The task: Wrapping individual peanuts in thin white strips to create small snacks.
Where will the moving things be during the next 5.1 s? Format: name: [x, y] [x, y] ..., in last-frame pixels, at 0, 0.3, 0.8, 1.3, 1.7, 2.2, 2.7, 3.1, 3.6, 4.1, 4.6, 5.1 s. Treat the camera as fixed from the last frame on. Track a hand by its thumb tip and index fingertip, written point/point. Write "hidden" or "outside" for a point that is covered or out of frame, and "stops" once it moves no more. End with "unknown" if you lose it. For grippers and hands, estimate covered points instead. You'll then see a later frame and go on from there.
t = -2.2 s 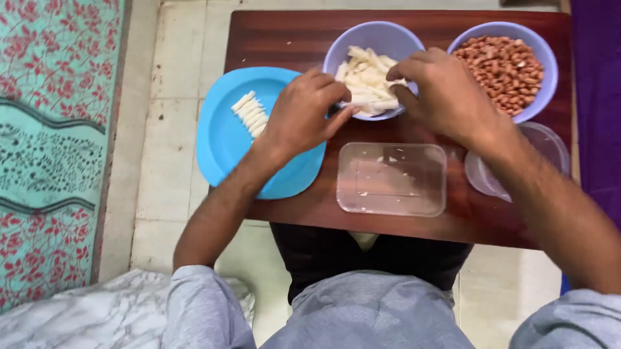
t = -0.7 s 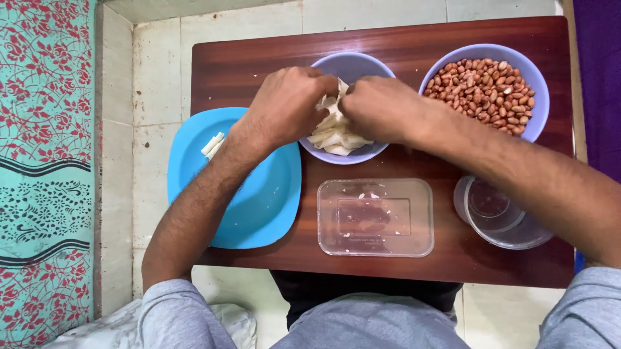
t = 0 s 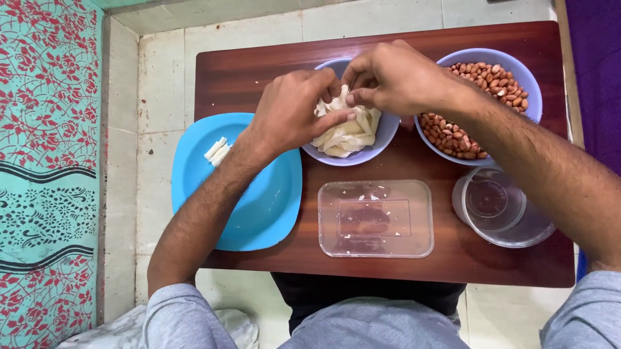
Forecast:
thin white strip: [343, 96] [341, 94] [335, 87] [332, 90] [334, 95] [331, 81] [333, 81] [338, 82] [339, 86] [336, 83] stops
left hand: [353, 116]/[329, 99] [341, 109]/[331, 96] [335, 101]/[341, 80] [330, 83]/[321, 89] [320, 106]/[334, 94] [326, 100]/[307, 94] [331, 101]/[333, 75] [330, 102]/[332, 82] [326, 98]/[331, 90] [324, 98]/[317, 80] [318, 94]/[320, 77] [324, 93]/[324, 77]
right hand: [356, 100]/[349, 92] [347, 98]/[347, 97] [345, 93]/[343, 86] [339, 96]/[338, 96] [342, 85]/[343, 88] [346, 60]/[347, 65] [343, 81]/[341, 81] [344, 56]/[341, 83] [342, 71]/[348, 81] [346, 82]/[333, 66] [348, 88]/[342, 69] [347, 86]/[345, 76]

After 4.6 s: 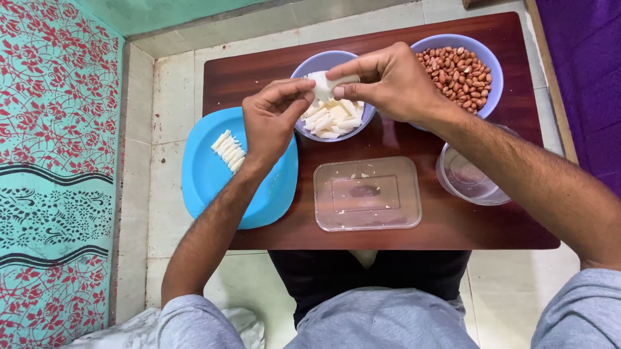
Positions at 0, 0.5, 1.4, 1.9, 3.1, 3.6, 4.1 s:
thin white strip: [324, 85] [325, 86] [327, 94] [330, 97] [360, 154] [345, 154] [344, 163]
left hand: [309, 101]/[310, 85] [316, 100]/[315, 84] [322, 105]/[318, 90] [323, 109]/[319, 98] [352, 149]/[337, 116] [336, 156]/[338, 143] [336, 151]/[336, 137]
right hand: [339, 94]/[332, 76] [338, 92]/[335, 83] [340, 97]/[334, 87] [344, 99]/[339, 93] [362, 137]/[360, 122] [350, 171]/[349, 164] [347, 175]/[343, 173]

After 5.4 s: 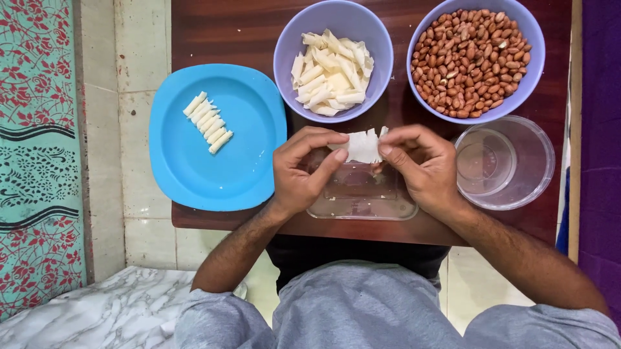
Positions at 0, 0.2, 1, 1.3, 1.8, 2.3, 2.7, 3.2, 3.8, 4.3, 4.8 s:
left hand: [343, 152]/[343, 140] [347, 153]/[343, 137] [346, 152]/[345, 145] [359, 162]/[359, 151] [359, 163]/[358, 146] [363, 166]/[358, 144] [351, 157]/[330, 112] [357, 168]/[335, 113] [359, 169]/[337, 114] [364, 172]/[345, 115] [370, 181]/[354, 112]
right hand: [383, 147]/[384, 139] [379, 151]/[379, 133] [378, 150]/[376, 144] [367, 163]/[367, 154] [370, 162]/[370, 157] [376, 158]/[372, 153] [373, 162]/[374, 132] [376, 154]/[373, 156] [379, 147]/[375, 157] [377, 154]/[372, 161] [388, 138]/[388, 172]

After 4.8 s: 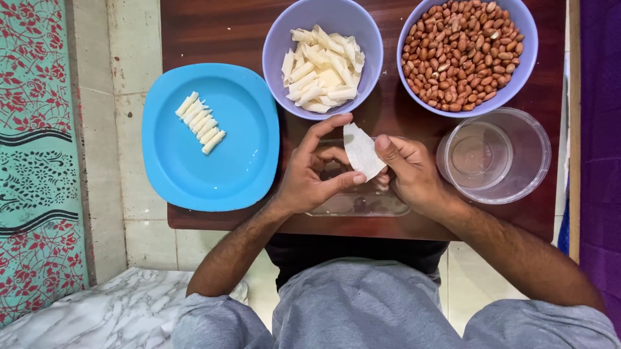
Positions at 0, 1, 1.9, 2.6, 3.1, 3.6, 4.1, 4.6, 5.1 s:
thin white strip: [362, 152] [360, 154] [368, 166] [363, 168] [371, 169] [372, 160] [375, 146] [377, 145] [373, 152]
left hand: [365, 178]/[346, 109] [354, 169]/[339, 113] [362, 158]/[357, 172] [358, 137]/[363, 149] [364, 139]/[366, 161] [361, 137]/[360, 161] [383, 161]/[362, 178] [391, 178]/[362, 180] [373, 150]/[367, 169]
right hand: [382, 135]/[383, 169] [377, 142]/[373, 174] [372, 138]/[381, 171] [368, 146]/[371, 166] [373, 116]/[369, 148] [376, 111]/[374, 152] [380, 100]/[380, 147] stops

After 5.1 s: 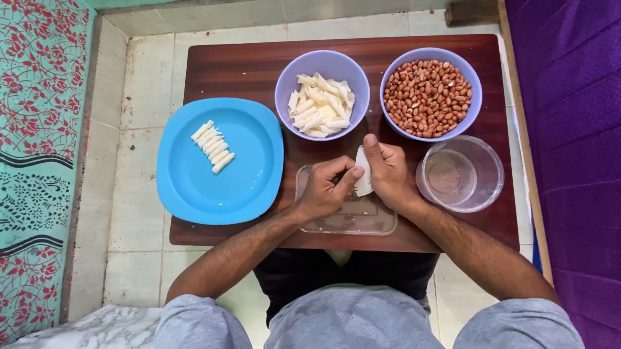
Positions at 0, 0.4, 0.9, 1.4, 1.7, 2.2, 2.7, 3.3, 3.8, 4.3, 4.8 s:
thin white strip: [363, 173] [361, 178] [357, 183] [355, 185] [355, 185] [362, 175] [364, 174] [369, 168] [370, 168] [366, 167] [361, 166]
left hand: [363, 169]/[358, 186] [353, 161]/[356, 172] [347, 160]/[351, 172] [346, 162]/[349, 174] [348, 163]/[348, 174] [362, 177]/[354, 182] [366, 176]/[362, 185] [371, 181]/[361, 191] [380, 200]/[365, 192] [375, 191]/[362, 193] [356, 164]/[356, 174]
right hand: [370, 134]/[366, 172] [359, 140]/[359, 177] [356, 146]/[361, 185] [354, 149]/[360, 184] [359, 149]/[363, 184] [367, 142]/[369, 177] [369, 140]/[368, 178] [379, 131]/[374, 170] [380, 129]/[376, 169] [375, 131]/[371, 170] [382, 133]/[362, 167]

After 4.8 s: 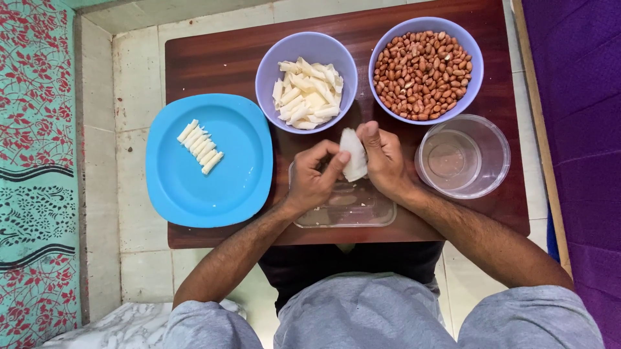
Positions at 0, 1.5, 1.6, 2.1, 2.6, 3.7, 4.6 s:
thin white strip: [352, 155] [341, 146] [341, 146] [344, 149] [347, 151] [347, 166] [349, 177]
left hand: [346, 154]/[348, 165] [356, 168]/[350, 167] [355, 168]/[349, 167] [359, 170]/[351, 171] [358, 173]/[349, 172] [339, 155]/[339, 168] [338, 154]/[338, 160]
right hand: [373, 119]/[355, 156] [359, 129]/[356, 163] [359, 128]/[355, 165] [358, 128]/[354, 161] [363, 129]/[357, 163] [355, 133]/[356, 168] [344, 140]/[353, 168]

